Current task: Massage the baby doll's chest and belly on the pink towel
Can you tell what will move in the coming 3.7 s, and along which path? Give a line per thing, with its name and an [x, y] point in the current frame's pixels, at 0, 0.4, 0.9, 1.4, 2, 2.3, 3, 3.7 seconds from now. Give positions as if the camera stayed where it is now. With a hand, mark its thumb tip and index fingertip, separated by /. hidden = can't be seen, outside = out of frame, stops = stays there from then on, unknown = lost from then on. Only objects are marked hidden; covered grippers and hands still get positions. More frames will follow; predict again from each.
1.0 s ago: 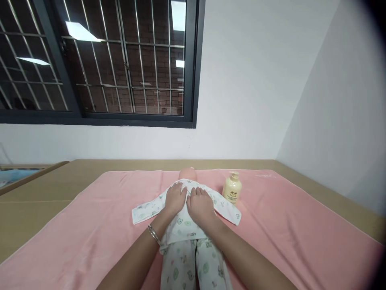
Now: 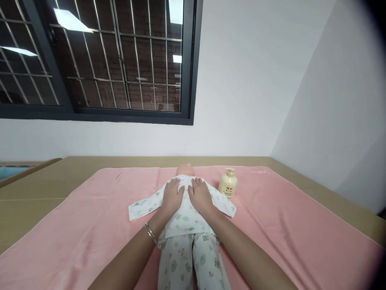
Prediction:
left hand: [182, 186]/[182, 180] [181, 186]/[182, 180] [180, 185]/[180, 178] [178, 184]/[178, 176] [177, 184]/[177, 176] [190, 182]/[184, 173] [209, 164]/[219, 165] [191, 173]/[207, 174]
right hand: [191, 186]/[192, 180] [192, 187]/[190, 181] [194, 180]/[194, 168] [184, 191]/[184, 178] [182, 196]/[182, 183] [207, 193]/[202, 177] [225, 170]/[223, 168] [190, 184]/[189, 168]

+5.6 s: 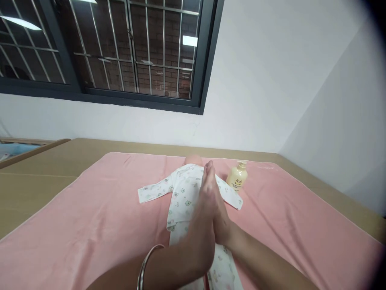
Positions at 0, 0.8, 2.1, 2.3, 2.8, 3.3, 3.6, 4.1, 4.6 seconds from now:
left hand: [203, 187]/[209, 175] [187, 164]/[192, 162] [193, 176]/[192, 168] [195, 177]/[191, 169] [194, 176]/[191, 170] [194, 177]/[192, 175] [192, 176]/[189, 168] stops
right hand: [215, 196]/[213, 165] [189, 189]/[179, 179] [197, 178]/[196, 169] [199, 176]/[201, 169] [198, 179]/[199, 174] [199, 177]/[199, 170] [197, 181]/[198, 175] [198, 177]/[198, 168] [198, 178]/[198, 169]

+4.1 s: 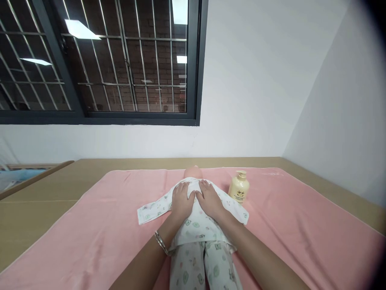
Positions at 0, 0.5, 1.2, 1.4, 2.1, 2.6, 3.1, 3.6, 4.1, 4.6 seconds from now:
left hand: [193, 191]/[191, 182] [193, 192]/[191, 184] [191, 191]/[189, 186] [191, 191]/[187, 183] [189, 192]/[190, 193] [190, 190]/[189, 184] [190, 191]/[189, 184] [192, 193]/[194, 188] [189, 189]/[189, 183] [190, 194]/[194, 191]
right hand: [198, 191]/[198, 182] [198, 193]/[198, 183] [197, 193]/[196, 186] [197, 196]/[196, 192] [199, 191]/[196, 184] [196, 192]/[196, 194] [196, 190]/[197, 184] [197, 191]/[197, 182] [196, 197]/[197, 191] [198, 189]/[199, 182]

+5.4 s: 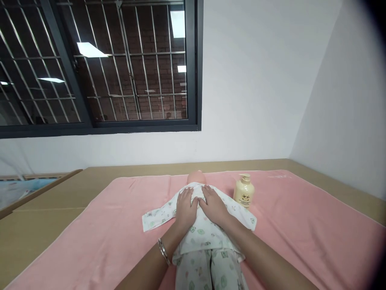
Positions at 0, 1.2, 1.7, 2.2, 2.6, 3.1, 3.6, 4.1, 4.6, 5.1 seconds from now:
left hand: [195, 197]/[194, 189] [193, 196]/[195, 189] [192, 200]/[194, 193] [241, 230]/[241, 219] [228, 172]/[238, 176] [221, 168]/[230, 170] [203, 182]/[211, 181] [189, 181]/[199, 178] [184, 181]/[196, 178] [195, 191]/[217, 185]
right hand: [200, 198]/[201, 187] [200, 201]/[196, 191] [203, 223]/[196, 203] [248, 190]/[240, 172] [248, 188]/[244, 171] [243, 178]/[238, 174] [236, 172]/[238, 179] [235, 177]/[239, 174] [183, 218]/[182, 190] [184, 261]/[189, 194]

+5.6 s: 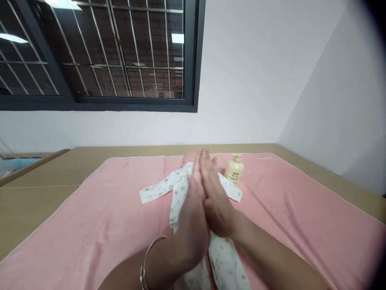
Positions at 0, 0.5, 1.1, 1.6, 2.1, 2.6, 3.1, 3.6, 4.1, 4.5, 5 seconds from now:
left hand: [190, 172]/[201, 158] [147, 147]/[162, 132] [215, 176]/[224, 170] [166, 152]/[182, 145] [229, 183]/[239, 179] [181, 158]/[187, 157] [187, 166]/[191, 165] [186, 171]/[189, 166] [184, 173]/[187, 167] stops
right hand: [204, 206]/[202, 158] [178, 267]/[177, 187] [221, 159]/[214, 146] [171, 248]/[177, 184] [222, 182]/[217, 152] [190, 181]/[188, 168] [192, 177]/[191, 166] [190, 177]/[189, 167] [190, 179]/[186, 170] stops

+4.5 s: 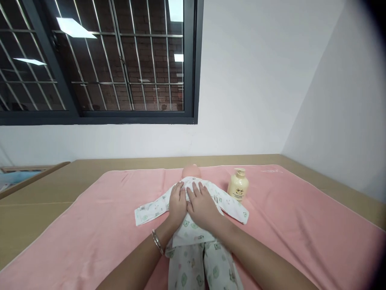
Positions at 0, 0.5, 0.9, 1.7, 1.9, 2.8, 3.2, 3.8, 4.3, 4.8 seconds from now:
left hand: [183, 188]/[185, 183] [183, 188]/[186, 183] [185, 188]/[187, 183] [189, 192]/[190, 185] [189, 190]/[189, 183] [189, 190]/[189, 184] [189, 189]/[188, 182] [189, 191]/[191, 184] [192, 192]/[191, 183] [189, 190]/[190, 183]
right hand: [189, 200]/[188, 186] [189, 198]/[185, 187] [198, 187]/[197, 179] [198, 189]/[197, 181] [197, 193]/[196, 189] [196, 193]/[195, 189] [194, 189]/[196, 185] [195, 192]/[197, 183] [197, 190]/[197, 182] [194, 195]/[196, 183]

